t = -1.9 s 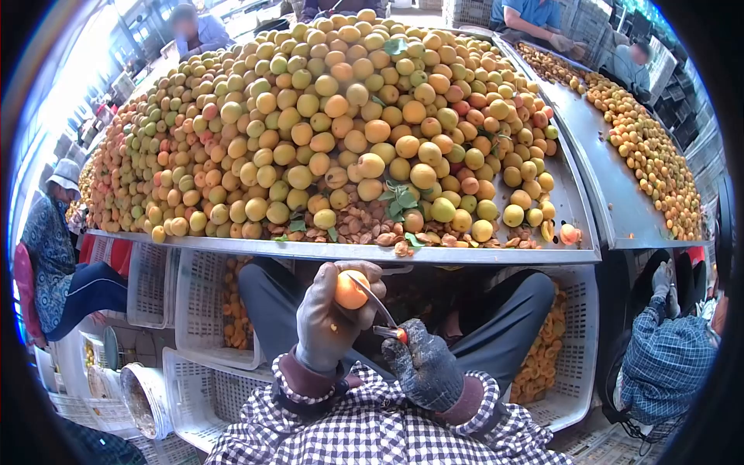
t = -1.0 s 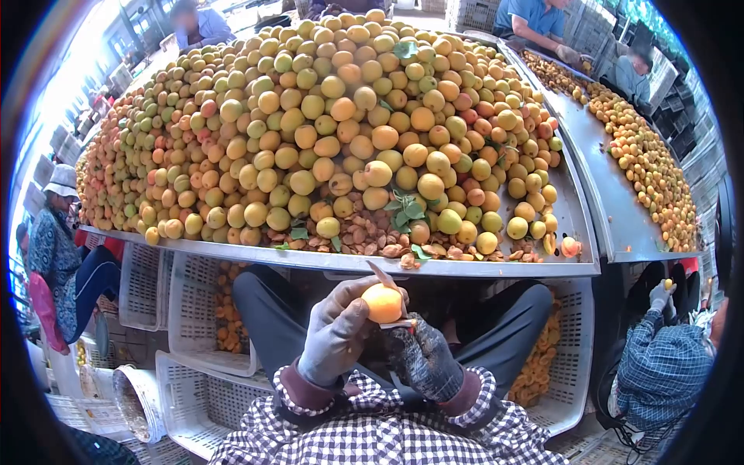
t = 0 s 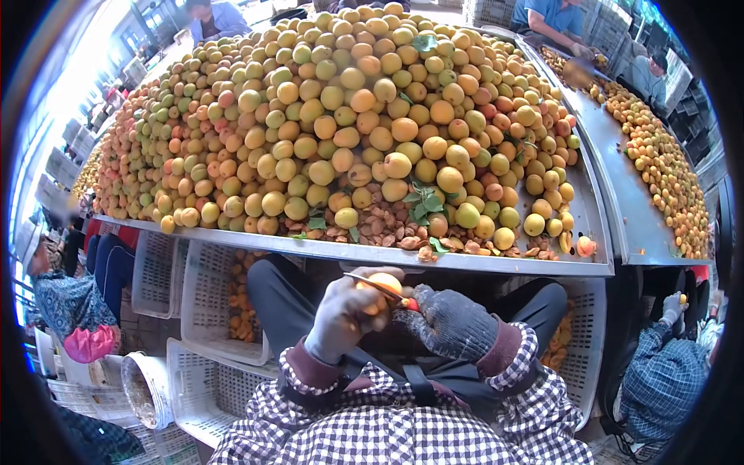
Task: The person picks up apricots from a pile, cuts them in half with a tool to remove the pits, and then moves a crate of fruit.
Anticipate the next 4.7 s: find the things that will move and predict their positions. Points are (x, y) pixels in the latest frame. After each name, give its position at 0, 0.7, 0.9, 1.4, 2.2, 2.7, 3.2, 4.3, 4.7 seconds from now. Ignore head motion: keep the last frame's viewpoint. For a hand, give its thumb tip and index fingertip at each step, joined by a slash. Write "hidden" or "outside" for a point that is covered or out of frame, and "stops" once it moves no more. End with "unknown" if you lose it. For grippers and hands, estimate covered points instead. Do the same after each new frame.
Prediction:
red-handled curved pitting knife: (407, 302) (440, 292) (450, 258) (485, 357) (458, 364) (416, 373) (403, 359) (477, 333) (560, 281)
orange apricot: (379, 292) (414, 309) (394, 295) (374, 292) (366, 296) (353, 282) (357, 279) (229, 277) hidden
left hand: (378, 301)/(392, 276) (420, 334)/(427, 274) (382, 273)/(398, 264) (357, 269)/(394, 274) (356, 277)/(386, 273) (337, 260)/(375, 270) (341, 260)/(375, 272) (233, 269)/(212, 260) (452, 235)/(452, 211)
right hand: (401, 324)/(414, 306) (422, 314)/(418, 289) (422, 269)/(428, 255) (453, 354)/(473, 331) (417, 358)/(423, 348) (388, 351)/(394, 343) (382, 351)/(383, 323) (448, 349)/(455, 324) (547, 295)/(552, 281)

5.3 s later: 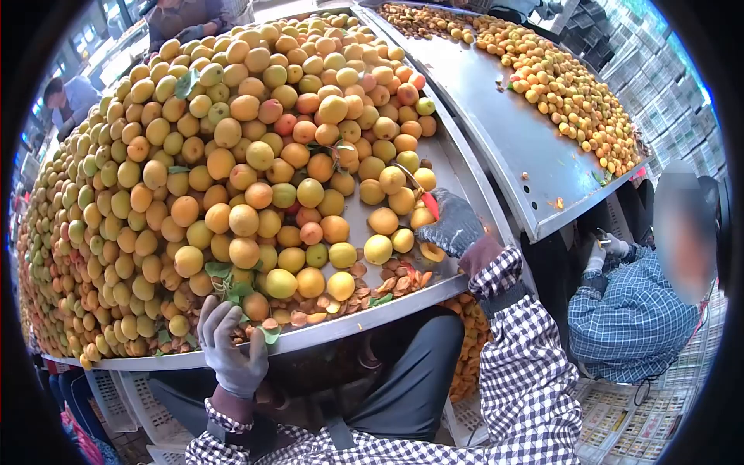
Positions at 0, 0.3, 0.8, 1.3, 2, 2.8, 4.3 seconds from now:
red-handled curved pitting knife: (428, 201) (375, 320) (288, 443) (255, 433) (206, 425) (232, 455) (250, 425)
yellow apricot: (423, 219) (343, 352) (241, 422) (228, 426) (182, 421) (178, 442) (220, 410)
left hand: (252, 331)/(236, 311) (243, 341)/(230, 319) (201, 413)/(245, 406) (185, 413)/(231, 408) (152, 408)/(174, 410) (129, 431)/(165, 426) (199, 423)/(215, 399)
right hand: (418, 229)/(429, 202) (345, 397)/(340, 322) (278, 461)/(270, 437) (250, 450)/(253, 433) (199, 435)/(209, 425) outside/(227, 455) (253, 442)/(264, 435)

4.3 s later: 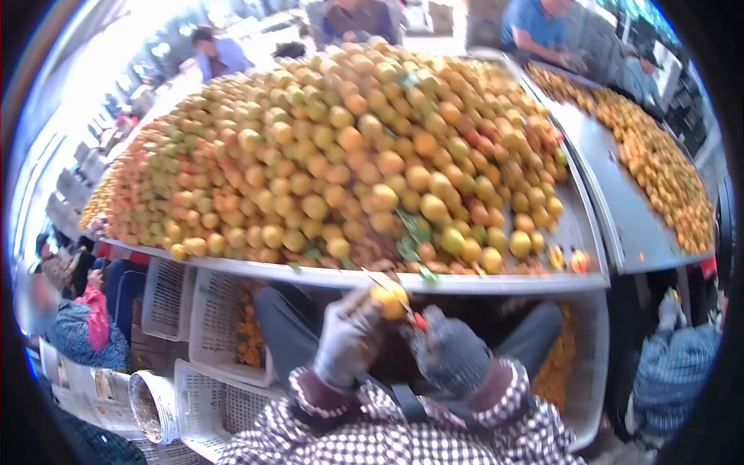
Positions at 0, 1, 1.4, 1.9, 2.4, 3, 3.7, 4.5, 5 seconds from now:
red-handled curved pitting knife: (416, 319) (373, 316) (428, 302) (423, 296) (478, 368) (462, 328) (444, 292) (467, 356) (416, 332)
yellow apricot: (389, 301) (355, 305) (325, 283) (384, 325) (373, 330) (367, 333) (372, 327) (378, 333) (389, 347)
left hand: (377, 298)/(395, 287) (364, 312)/(365, 298) (308, 273)/(335, 262) (386, 303)/(398, 287) (371, 307)/(391, 291) (376, 348)/(384, 310) (389, 338)/(391, 311) (349, 293)/(397, 308) (383, 326)/(402, 327)
right hand: (407, 338)/(424, 332) (379, 326)/(374, 320) (401, 330)/(415, 304) (406, 307)/(409, 306) (441, 359)/(459, 335) (424, 326)/(422, 319) (423, 293)/(416, 299) (429, 356)/(438, 341) (391, 338)/(394, 321)

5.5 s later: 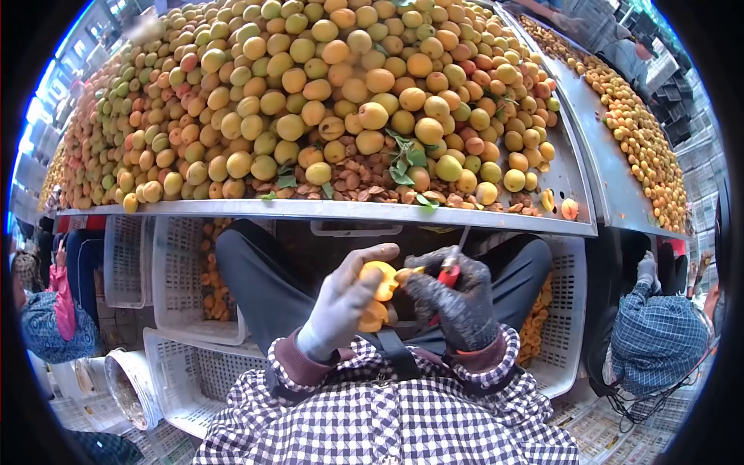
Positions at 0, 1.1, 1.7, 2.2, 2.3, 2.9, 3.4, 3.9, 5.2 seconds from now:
red-handled curved pitting knife: (449, 273) (476, 247) (493, 242) (493, 240) (497, 243) (508, 244) (532, 240) (448, 262) (327, 265)
yellow-orange apricot: hidden hidden hidden hidden hidden hidden (540, 157) (395, 246) (300, 264)
left hand: (375, 270)/(393, 255) (372, 104)/(349, 68) (415, 82)/(398, 51) (431, 77)/(427, 56) (438, 87)/(439, 61) (528, 167)/(530, 139) (547, 162)/(533, 135) (380, 209)/(405, 233) (260, 235)/(323, 241)
right hand: (412, 280)/(414, 266) (463, 265)/(458, 243) (481, 255)/(476, 244) (484, 251)/(480, 244) (486, 253)/(483, 246) (498, 255)/(495, 245) (530, 249)/(516, 241) (438, 281)/(444, 245) (331, 286)/(320, 285)

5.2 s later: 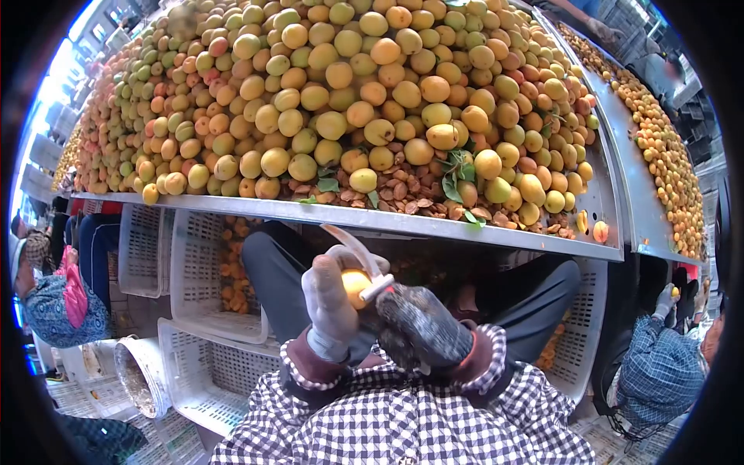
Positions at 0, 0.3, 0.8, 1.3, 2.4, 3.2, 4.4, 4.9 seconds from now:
red-handled curved pitting knife: (379, 287) (422, 322) (472, 311) (463, 297) (450, 292) (494, 304) (555, 305) (496, 352)
yellow-orange apricot: (355, 288) (386, 288) (476, 289) (454, 276) (413, 278) (457, 312) (415, 266) (406, 281)
left hand: (314, 257)/(376, 262) (323, 253)/(400, 254) (452, 277)/(465, 243) (457, 273)/(458, 241) (434, 289)/(432, 248) (458, 315)/(465, 257) (412, 238)/(414, 225) (407, 252)/(406, 245)
right hand: (383, 310)/(370, 307) (406, 347)/(418, 322) (448, 334)/(463, 313) (463, 320)/(477, 301) (460, 307)/(457, 295) (461, 330)/(482, 287) (510, 305)/(528, 293) (474, 343)/(490, 328)

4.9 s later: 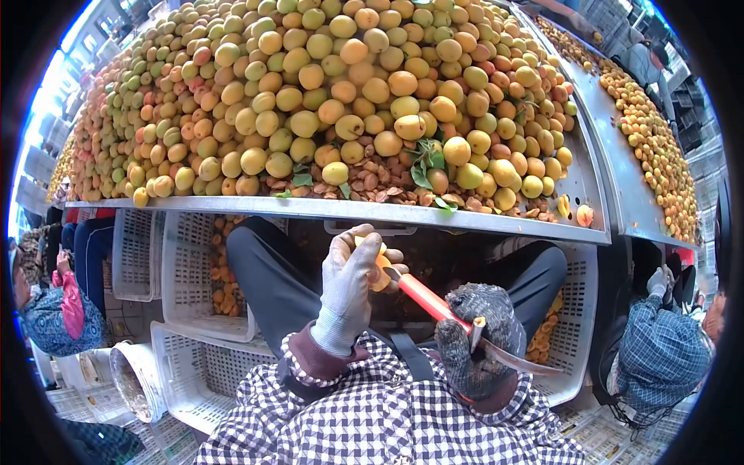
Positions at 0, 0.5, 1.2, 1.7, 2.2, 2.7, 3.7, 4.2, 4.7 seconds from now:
red-handled curved pitting knife: (463, 328) (448, 333) (386, 314) (464, 292) (488, 279) (538, 248) (523, 150) (563, 170) (449, 236)
yellow-orange apricot: (374, 264) (368, 262) (369, 247) (376, 253) (211, 262) hidden hidden hidden hidden
golden apricot: hidden hidden hidden hidden hidden hidden (519, 161) (532, 199) (399, 254)
left hand: (372, 234)/(374, 230) (358, 231)/(362, 231) (360, 215)/(376, 236) (363, 224)/(375, 227) (201, 242)/(196, 230) (481, 162)/(473, 122) (462, 175)/(465, 138) (503, 177)/(503, 162) (415, 278)/(405, 206)
right hand: (439, 319)/(454, 302) (412, 325)/(427, 308) (375, 306)/(376, 283) (438, 285)/(435, 276) (463, 287)/(464, 274) (532, 256)/(524, 248) (517, 168)/(522, 151) (553, 187)/(530, 181) (423, 262)/(424, 243)

